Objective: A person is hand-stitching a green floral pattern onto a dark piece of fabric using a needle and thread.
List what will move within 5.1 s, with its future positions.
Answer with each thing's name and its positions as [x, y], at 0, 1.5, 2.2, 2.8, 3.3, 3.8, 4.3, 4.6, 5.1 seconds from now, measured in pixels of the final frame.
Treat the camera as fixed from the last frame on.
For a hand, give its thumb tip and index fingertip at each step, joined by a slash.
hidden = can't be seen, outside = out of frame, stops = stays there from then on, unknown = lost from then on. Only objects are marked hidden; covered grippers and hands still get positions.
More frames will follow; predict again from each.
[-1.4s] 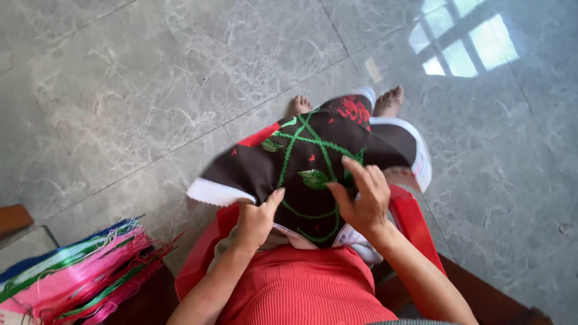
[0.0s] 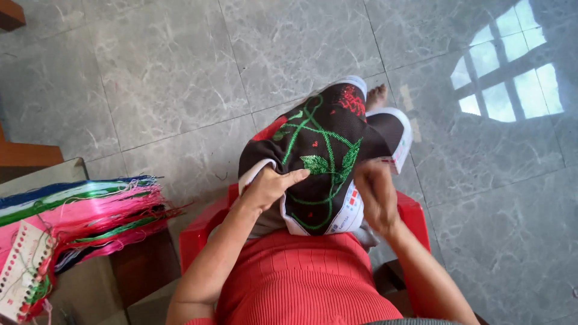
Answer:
needle with green thread: hidden [339, 177] [327, 179] stops
left hand: [311, 175]/[305, 161] [317, 174]/[313, 169] [319, 175]/[315, 164] [321, 172]/[316, 162] [321, 175]/[316, 166] [323, 175]/[316, 164] [323, 180]/[318, 169] stops
right hand: [358, 175]/[357, 165] [350, 178]/[340, 176] [340, 187]/[329, 180] [341, 186]/[329, 180] [341, 185]/[329, 180] [339, 186]/[330, 183] stops

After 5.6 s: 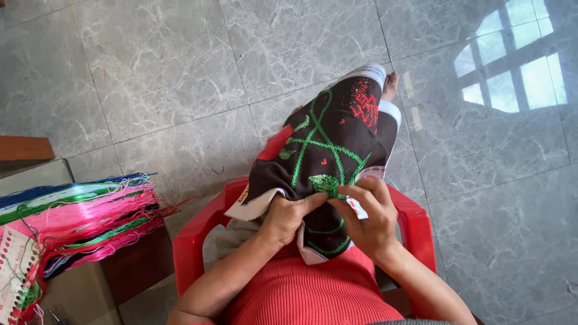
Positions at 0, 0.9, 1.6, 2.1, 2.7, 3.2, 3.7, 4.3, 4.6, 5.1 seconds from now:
needle with green thread: [334, 193] [355, 205] [366, 200] [398, 174] [325, 184] [327, 187] [325, 188] stops
left hand: [334, 187]/[329, 181] [322, 188]/[321, 185] [323, 191]/[310, 179] [319, 185]/[307, 180] [312, 176]/[310, 170] [316, 184]/[312, 170] [313, 182]/[311, 170] [309, 195]/[307, 190] [295, 208]/[304, 195] [313, 195]/[308, 193]
right hand: [336, 196]/[342, 186] [379, 197]/[371, 208] [396, 204]/[391, 208] [440, 159]/[446, 161] [338, 190]/[326, 186] [337, 192]/[328, 188] [337, 193]/[327, 190] [336, 195]/[325, 192] [332, 195]/[322, 191] [333, 192]/[325, 188]

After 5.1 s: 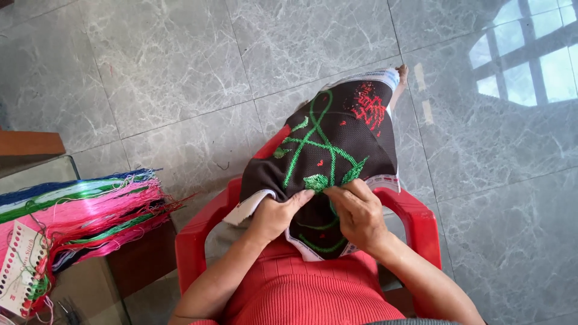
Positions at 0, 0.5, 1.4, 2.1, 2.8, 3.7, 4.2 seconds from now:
left hand: [314, 196]/[310, 194] [314, 184]/[316, 174] [323, 190]/[321, 179] [319, 189]/[318, 178] [318, 189]/[318, 175] [322, 188]/[317, 180] [320, 197]/[314, 197]
right hand: [335, 193]/[326, 190] [333, 192]/[327, 193] [334, 193]/[331, 195] [336, 195]/[330, 196] [334, 194]/[330, 197] [330, 194]/[329, 193] [314, 214]/[308, 207]

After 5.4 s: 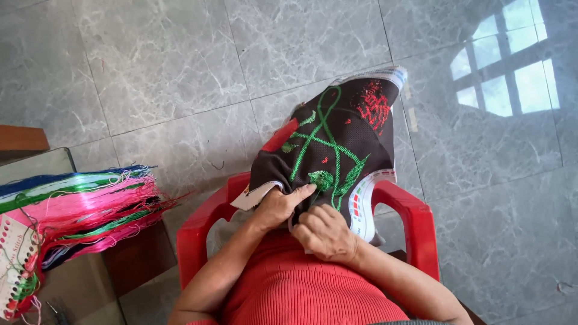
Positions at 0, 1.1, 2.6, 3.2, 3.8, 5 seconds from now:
needle with green thread: [305, 209] [368, 152] [319, 182] [320, 182] [328, 187] [330, 191]
left hand: [315, 188]/[313, 192] [306, 179]/[302, 179] [313, 167]/[307, 160] [320, 167]/[311, 165] [327, 180]/[316, 170] [328, 183]/[320, 171]
right hand: [301, 241]/[297, 231] [402, 136]/[398, 141] [337, 187]/[323, 183] [336, 183]/[323, 183] [340, 185]/[329, 186] [349, 190]/[332, 191]

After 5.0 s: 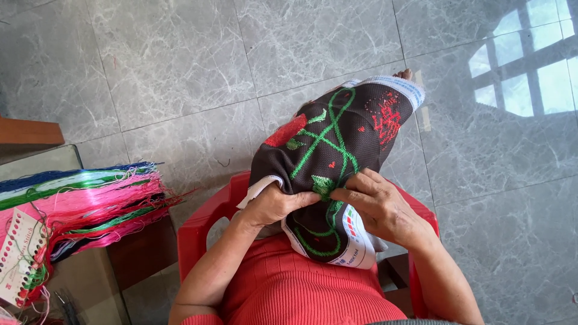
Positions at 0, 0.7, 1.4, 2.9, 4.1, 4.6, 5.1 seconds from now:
needle with green thread: [329, 196] [327, 198] [328, 199] [329, 198] [329, 198] [332, 192] [336, 226]
left hand: [326, 189]/[319, 176] [327, 187]/[310, 179] [321, 191]/[315, 180] [320, 188]/[314, 176] [333, 199]/[329, 184] [335, 185]/[330, 177] [324, 186]/[326, 182]
right hand: [348, 196]/[331, 196] [342, 194]/[326, 195] [343, 198]/[328, 198] [345, 197]/[329, 197] [333, 201]/[329, 198] [327, 201]/[326, 201] [304, 275]/[296, 275]

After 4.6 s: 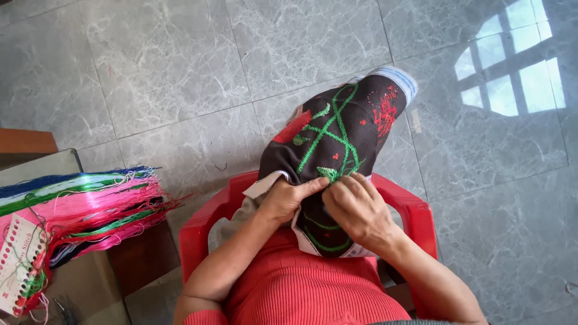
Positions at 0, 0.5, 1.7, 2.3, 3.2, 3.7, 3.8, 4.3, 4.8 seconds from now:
needle with green thread: [331, 183] [337, 214] [362, 192] [338, 221] [369, 191] [387, 173] [394, 166] [401, 161] [435, 164]
left hand: [334, 177]/[328, 170] [323, 178]/[324, 176] [322, 171]/[313, 159] [301, 187]/[294, 172] [346, 199]/[354, 187] [371, 190]/[372, 192] [371, 186]/[372, 188] [396, 156]/[396, 159] [406, 158]/[406, 158]
right hand: [326, 192]/[326, 193] [308, 262]/[300, 263] [379, 190]/[373, 199] [324, 265]/[321, 267] [410, 166]/[408, 173] [426, 148]/[424, 154] [440, 147]/[433, 143] [437, 151]/[436, 147] [513, 146]/[514, 149]

